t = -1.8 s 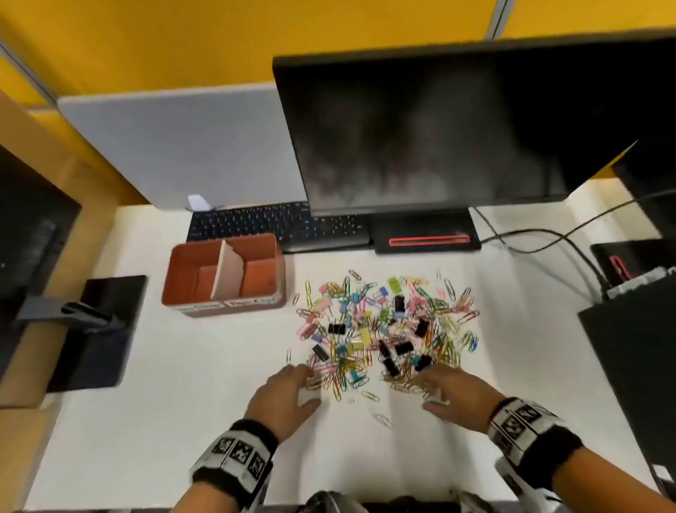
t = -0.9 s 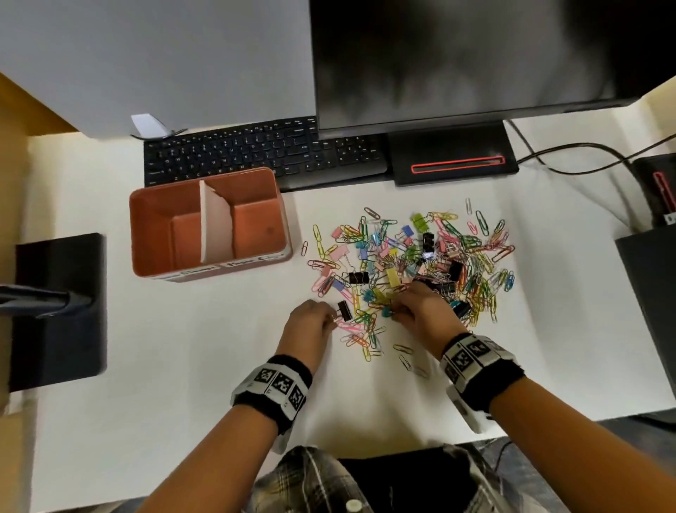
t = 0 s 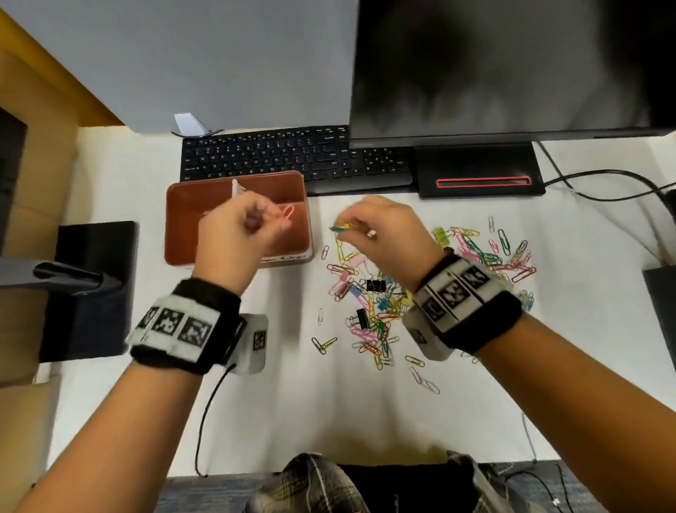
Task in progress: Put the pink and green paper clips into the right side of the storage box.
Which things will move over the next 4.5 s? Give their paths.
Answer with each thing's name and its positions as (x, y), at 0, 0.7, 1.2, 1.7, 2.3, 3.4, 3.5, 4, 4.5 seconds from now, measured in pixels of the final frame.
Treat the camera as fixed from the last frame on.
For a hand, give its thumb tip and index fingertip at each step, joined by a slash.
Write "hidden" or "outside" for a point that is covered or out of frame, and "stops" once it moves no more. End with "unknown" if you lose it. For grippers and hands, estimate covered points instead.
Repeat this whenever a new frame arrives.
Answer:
small teal binder clip: (338, 228) (265, 212) stops
pink paper clips: hidden hidden (342, 294) (331, 297) (273, 235) stops
left hand: (289, 220)/(283, 216) (344, 298)/(332, 256) (339, 291)/(335, 272) (324, 295)/(325, 293) (281, 279)/(271, 268) (296, 314)/(298, 312) (316, 334)/(315, 331) (317, 330)/(323, 331) (328, 319)/(320, 295)
right hand: (339, 231)/(335, 225) (343, 250)/(325, 240) (368, 270)/(357, 264) (365, 268)/(362, 276) (356, 209)/(361, 188) (375, 253)/(374, 251) (377, 254)/(373, 253) (373, 261)/(367, 262) (364, 250)/(361, 246)

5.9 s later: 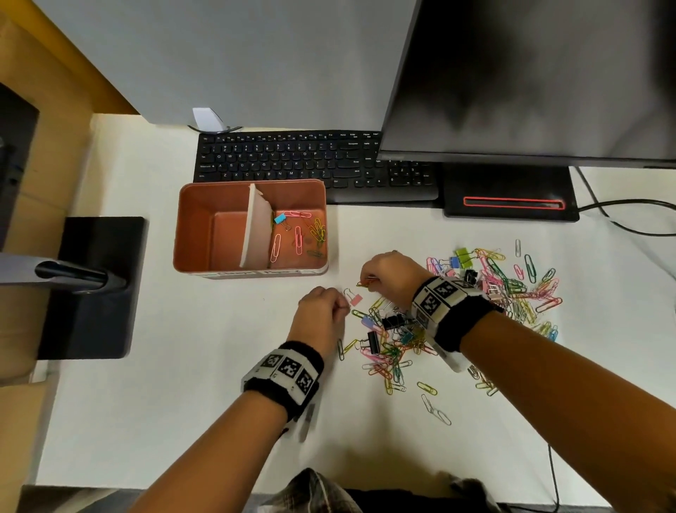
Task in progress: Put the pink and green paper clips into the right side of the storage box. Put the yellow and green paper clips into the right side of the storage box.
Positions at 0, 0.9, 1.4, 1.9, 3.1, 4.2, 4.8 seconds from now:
left hand: (341, 307)/(346, 308) (255, 270)/(244, 264) (250, 268)/(241, 270) (252, 269)/(241, 270) (347, 340)/(350, 330) (355, 306)/(358, 300) (290, 246)/(296, 231)
right hand: (369, 281)/(361, 278) (280, 212)/(271, 204) (286, 231)/(283, 231) (267, 238)/(282, 226) (412, 360)/(407, 314) (408, 324)/(406, 327) (347, 244)/(344, 231)

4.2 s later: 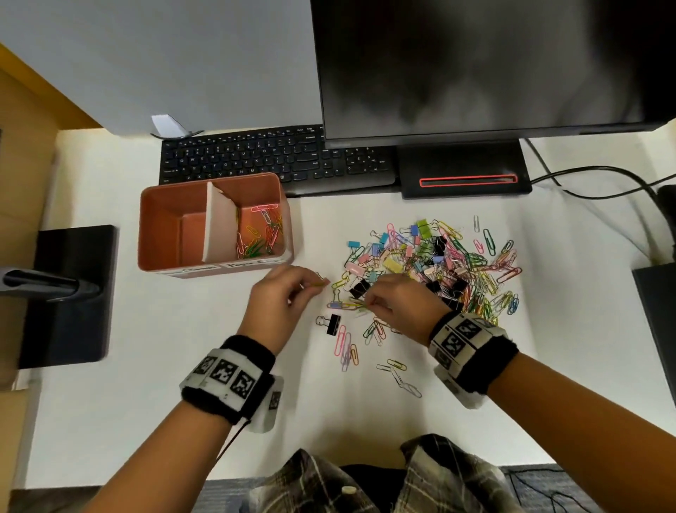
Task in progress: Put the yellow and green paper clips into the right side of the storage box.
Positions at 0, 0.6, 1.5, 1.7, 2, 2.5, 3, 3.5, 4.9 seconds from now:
black binder clip: (333, 325) (333, 325) (333, 325) (333, 325) (333, 325) (333, 325) (333, 325) (333, 325) (327, 294)
left hand: (316, 289)/(317, 283) (243, 236)/(248, 221) (321, 299)/(328, 281) (331, 283)/(335, 268) (341, 277)/(342, 277) (305, 304)/(306, 300) (314, 300)/(315, 300) (333, 355)/(326, 354) (326, 321)/(324, 322)
right hand: (371, 303)/(370, 307) (300, 230)/(298, 219) (367, 322)/(358, 302) (363, 310)/(356, 299) (364, 309)/(359, 310) (389, 338)/(376, 313) (371, 324)/(374, 322) (364, 338)/(369, 334) (367, 311)/(361, 311)

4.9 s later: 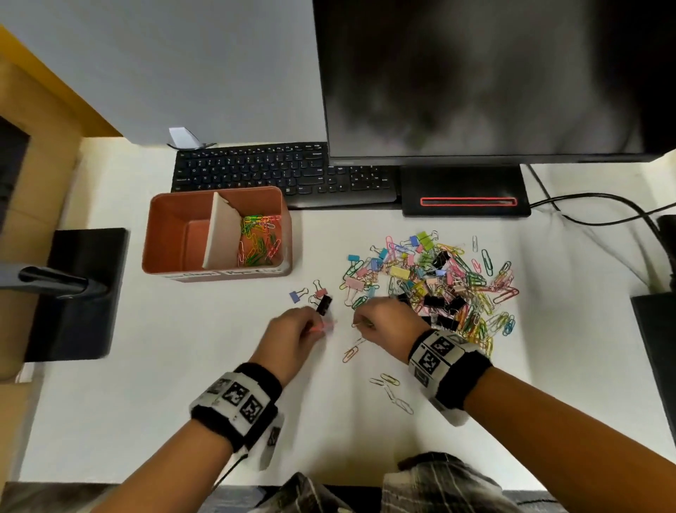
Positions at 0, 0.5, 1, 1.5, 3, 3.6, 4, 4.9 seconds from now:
black binder clip: (323, 305) (310, 308) stops
bunch of green paper clips: hidden hidden hidden hidden (345, 288) (365, 317) (364, 312) (244, 221)
bunch of pink paper clips: hidden hidden hidden hidden (379, 290) (366, 278) (362, 286) (262, 220)
left hand: (321, 331)/(318, 332) (238, 220)/(236, 209) (356, 289)/(355, 263) (352, 296)/(349, 284) (345, 289)/(348, 286) (364, 321)/(373, 308) (359, 306)/(363, 300) (229, 230)/(225, 219)
right hand: (361, 323)/(356, 323) (258, 224)/(265, 206) (391, 250)/(389, 244) (416, 277)/(411, 259) (383, 290)/(378, 286) (375, 276)/(364, 273) (373, 278)/(363, 277) (252, 229)/(249, 214)

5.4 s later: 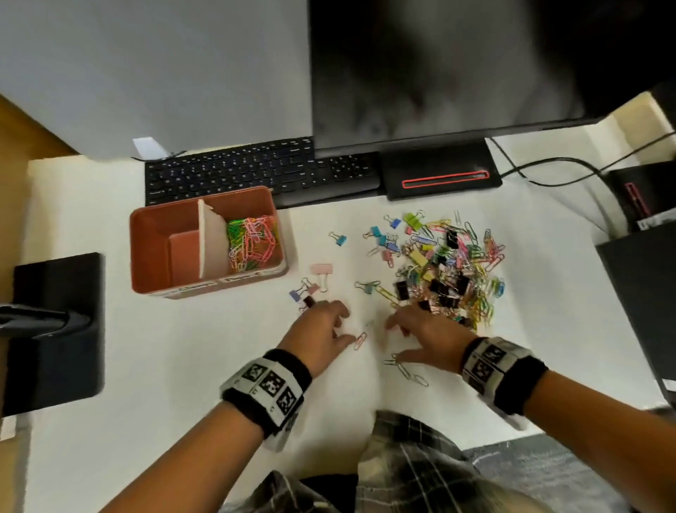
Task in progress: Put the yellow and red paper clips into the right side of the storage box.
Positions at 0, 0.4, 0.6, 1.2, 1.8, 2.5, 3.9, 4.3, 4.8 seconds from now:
yellow and red paper clips: hidden hidden hidden hidden hidden (398, 307) (268, 218) hidden hidden
left hand: (355, 336)/(348, 316) (361, 331)/(363, 317) (361, 327)/(363, 321) (369, 320)/(370, 320) (385, 352)/(383, 343) (394, 327)/(393, 316) (266, 228)/(260, 227) (248, 217)/(256, 223) (391, 270)/(388, 245)
right hand: (395, 357)/(385, 324) (405, 367)/(395, 333) (402, 349)/(397, 322) (412, 354)/(412, 348) (409, 338)/(408, 337) (418, 310)/(408, 295) (294, 237)/(289, 239) (300, 223)/(298, 221) (431, 269)/(418, 263)

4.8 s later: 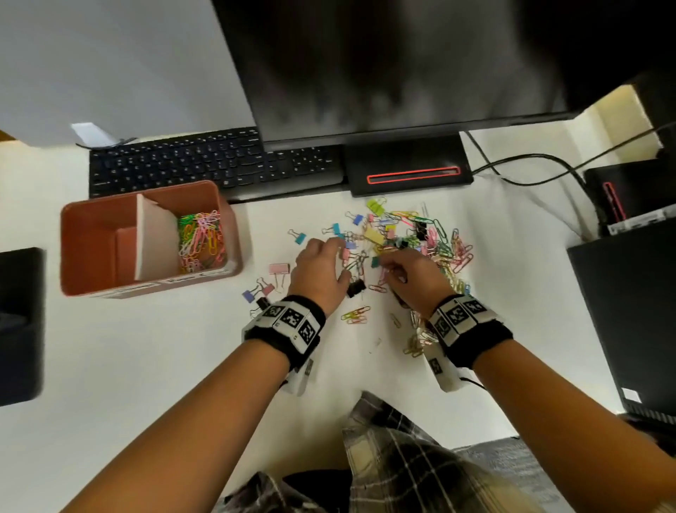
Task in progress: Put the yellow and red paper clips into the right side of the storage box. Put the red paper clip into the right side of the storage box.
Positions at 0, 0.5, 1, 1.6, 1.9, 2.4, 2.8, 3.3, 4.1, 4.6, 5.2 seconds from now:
red paper clip: hidden (377, 292) (381, 288) (368, 284) (365, 284) (355, 278) (351, 273) (354, 276) hidden hidden hidden
left hand: (347, 272)/(345, 246) (341, 253)/(338, 244) (342, 266)/(336, 252) (341, 259)/(340, 258) (331, 257)/(332, 254) (338, 298)/(333, 279) (339, 281)/(335, 272) (326, 271)/(326, 271) (172, 226)/(170, 207) (328, 264)/(329, 248) (315, 259)/(321, 256)
right hand: (391, 272)/(378, 264) (380, 301)/(376, 278) (386, 285)/(381, 286) (375, 283)/(372, 283) (377, 282)/(368, 280) (365, 273)/(345, 256) (356, 271)/(347, 265) (362, 276)/(356, 271) (204, 233)/(204, 220) (345, 243)/(343, 227) (354, 249)/(348, 230)

